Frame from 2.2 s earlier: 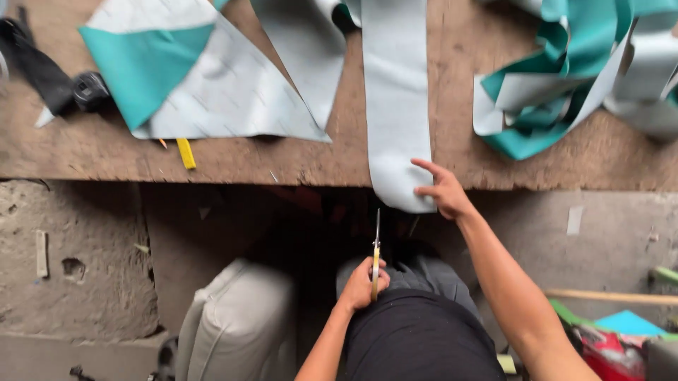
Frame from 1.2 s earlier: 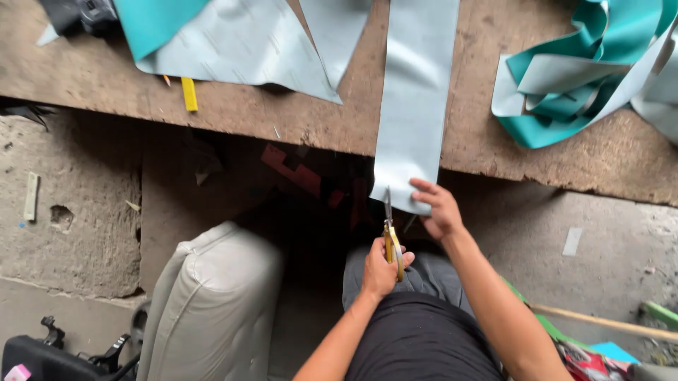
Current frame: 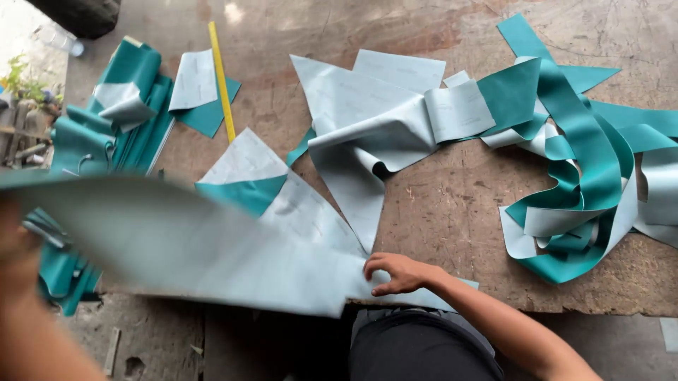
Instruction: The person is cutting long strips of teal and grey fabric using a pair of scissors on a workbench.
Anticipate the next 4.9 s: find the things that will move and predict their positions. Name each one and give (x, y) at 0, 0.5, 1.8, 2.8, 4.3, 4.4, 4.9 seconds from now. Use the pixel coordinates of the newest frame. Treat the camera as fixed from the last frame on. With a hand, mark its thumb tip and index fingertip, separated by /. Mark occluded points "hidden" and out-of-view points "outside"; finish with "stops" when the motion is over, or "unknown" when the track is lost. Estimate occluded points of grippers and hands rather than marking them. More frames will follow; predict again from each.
gold-handled scissors: hidden hidden (405, 343) outside outside stops
long grey and teal fabric strip: (228, 254) hidden (422, 219) (435, 273) stops
right hand: (372, 294)/(368, 281) (401, 241)/(422, 221) (429, 318)/(426, 291) (437, 350)/(435, 315) (438, 356)/(435, 319) stops

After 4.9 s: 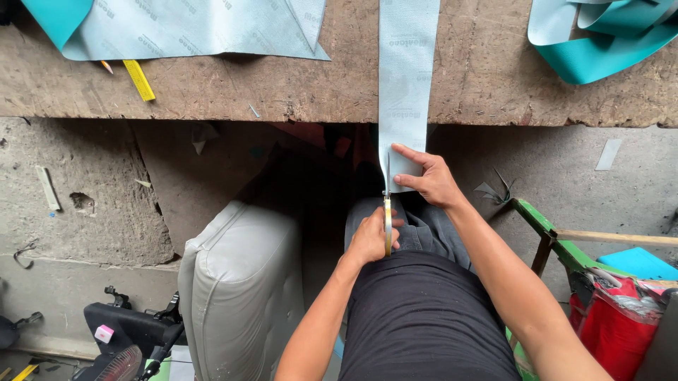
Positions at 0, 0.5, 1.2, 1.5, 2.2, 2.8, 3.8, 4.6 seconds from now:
gold-handled scissors: (387, 205) (390, 207) (390, 205) (390, 204) (390, 200) (389, 199) (393, 188) (388, 166)
long grey and teal fabric strip: (406, 87) (406, 87) (407, 86) (408, 83) (412, 68) (407, 60) (411, 29) outside
left hand: (393, 235)/(393, 217) (395, 238)/(395, 218) (398, 236)/(394, 223) (398, 234)/(398, 220) (397, 233)/(393, 210) (395, 230)/(395, 216) (400, 222)/(399, 202) (396, 206)/(393, 179)
right hand: (395, 180)/(396, 144) (396, 180)/(398, 144) (396, 181)/(399, 145) (395, 179)/(400, 145) (396, 176)/(398, 141) (398, 180)/(399, 141) (397, 166)/(400, 127) (393, 131)/(398, 75)

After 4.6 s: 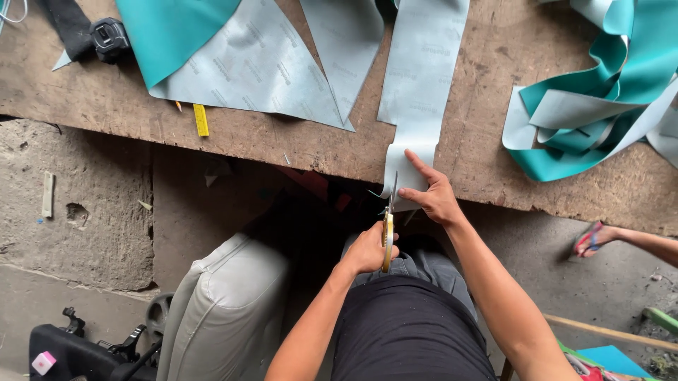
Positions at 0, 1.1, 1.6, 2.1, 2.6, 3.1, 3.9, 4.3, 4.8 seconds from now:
gold-handled scissors: (390, 220) (413, 178) (412, 188) (409, 189) (410, 173) (413, 173) (420, 176) (419, 185) (417, 189)
long grey and teal fabric strip: (420, 90) (429, 38) (423, 55) (427, 60) (429, 47) (426, 55) (428, 59) (428, 62) (427, 73)
left hand: (393, 254)/(392, 232) (420, 207)/(414, 192) (423, 218)/(417, 202) (418, 218)/(412, 201) (420, 200)/(411, 190) (421, 201)/(417, 191) (430, 204)/(426, 195) (430, 213)/(424, 204) (426, 218)/(422, 210)
right hand: (397, 192)/(407, 152) (419, 155)/(427, 103) (417, 156)/(417, 115) (413, 158)/(418, 114) (416, 150)/(424, 100) (420, 149)/(423, 115) (427, 147)/(429, 120) (429, 162)/(432, 119) (428, 168)/(430, 131)

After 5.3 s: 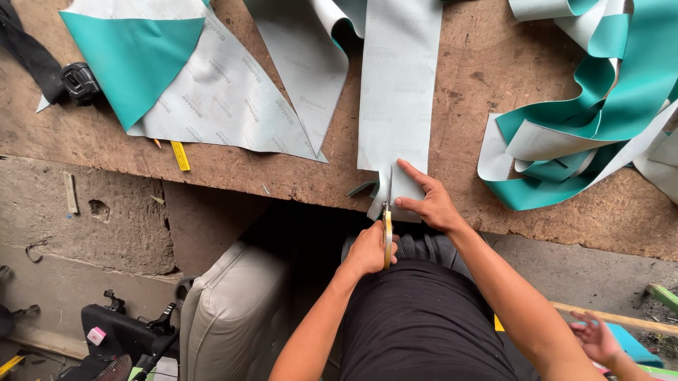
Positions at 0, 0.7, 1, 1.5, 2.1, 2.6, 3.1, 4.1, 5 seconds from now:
gold-handled scissors: (388, 217) (389, 217) (386, 213) (390, 210) (388, 210) (387, 211) (388, 206) (401, 199) (403, 197)
long grey and teal fabric strip: (398, 104) (399, 105) (396, 106) (399, 105) (400, 103) (398, 106) (399, 101) (399, 95) (401, 86)
left hand: (393, 249)/(393, 239) (395, 248)/(396, 236) (392, 246)/(391, 236) (395, 244)/(395, 232) (392, 245)/(390, 234) (392, 243)/(393, 234) (393, 242)/(392, 233) (425, 235)/(408, 215) (414, 233)/(412, 218)
right hand: (397, 202)/(400, 160) (401, 199)/(405, 157) (399, 205)/(402, 161) (399, 196)/(401, 155) (399, 191)/(402, 151) (399, 198)/(403, 154) (400, 189)/(404, 150) (408, 172)/(408, 136) (405, 171)/(413, 132)

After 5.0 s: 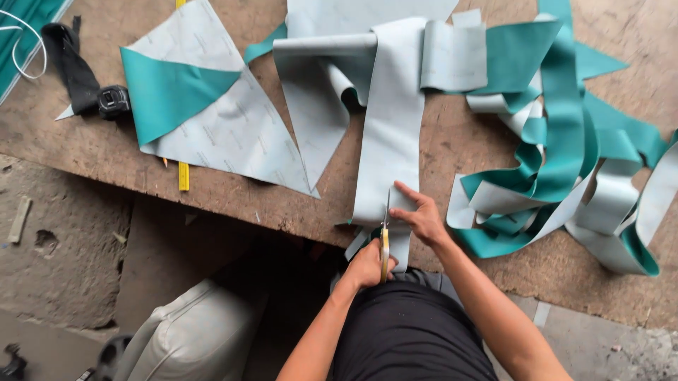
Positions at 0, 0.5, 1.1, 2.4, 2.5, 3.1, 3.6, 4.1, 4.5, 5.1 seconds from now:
gold-handled scissors: (385, 234) (384, 239) (385, 247) (383, 242) (380, 241) (366, 232) (366, 226) (366, 221) (367, 216) (367, 207)
long grey and teal fabric strip: (390, 143) (390, 150) (392, 151) (393, 160) (391, 160) (382, 162) (382, 161) (381, 162) (383, 155) (381, 151)
left hand: (393, 266)/(391, 255) (389, 271)/(388, 262) (392, 277)/(392, 266) (390, 273)/(388, 266) (386, 272)/(385, 269) (366, 264)/(367, 261) (366, 253)/(365, 250) (367, 248)/(366, 247) (365, 241)/(367, 240) (368, 232)/(368, 230)
right hand: (388, 212)/(396, 180) (388, 219)/(398, 180) (392, 215)/(398, 185) (390, 224)/(394, 188) (388, 226)/(392, 189) (377, 212)/(386, 182) (375, 218)/(388, 183) (380, 196)/(389, 170) (378, 197)/(388, 166) (378, 183)/(389, 154)

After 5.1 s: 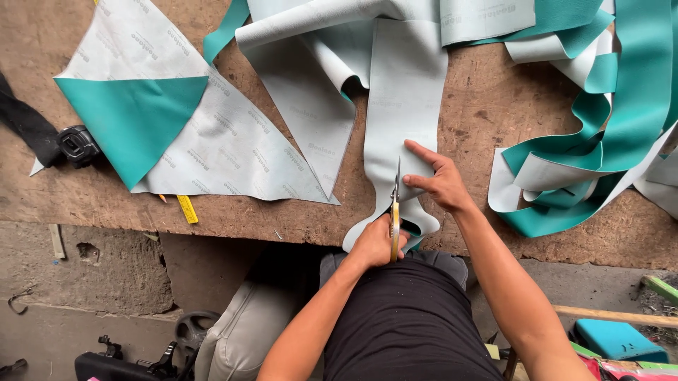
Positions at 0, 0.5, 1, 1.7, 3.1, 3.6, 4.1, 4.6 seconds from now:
gold-handled scissors: (395, 208) (396, 205) (392, 206) (390, 201) (391, 193) stops
long grey and teal fabric strip: (400, 140) (401, 140) (400, 146) (395, 151) (400, 157) (403, 163) (403, 164) (404, 169)
left hand: (402, 242)/(400, 232) (400, 238)/(400, 225) (396, 240)/(396, 230) (396, 238)/(393, 229) (397, 227)/(393, 223) stops
right hand: (404, 181)/(410, 141) (405, 170)/(413, 135) (399, 182)/(412, 140) (396, 175)/(405, 137) (399, 177)/(408, 135) (407, 166)/(417, 132) (402, 179)/(412, 140) (411, 165)/(422, 131)

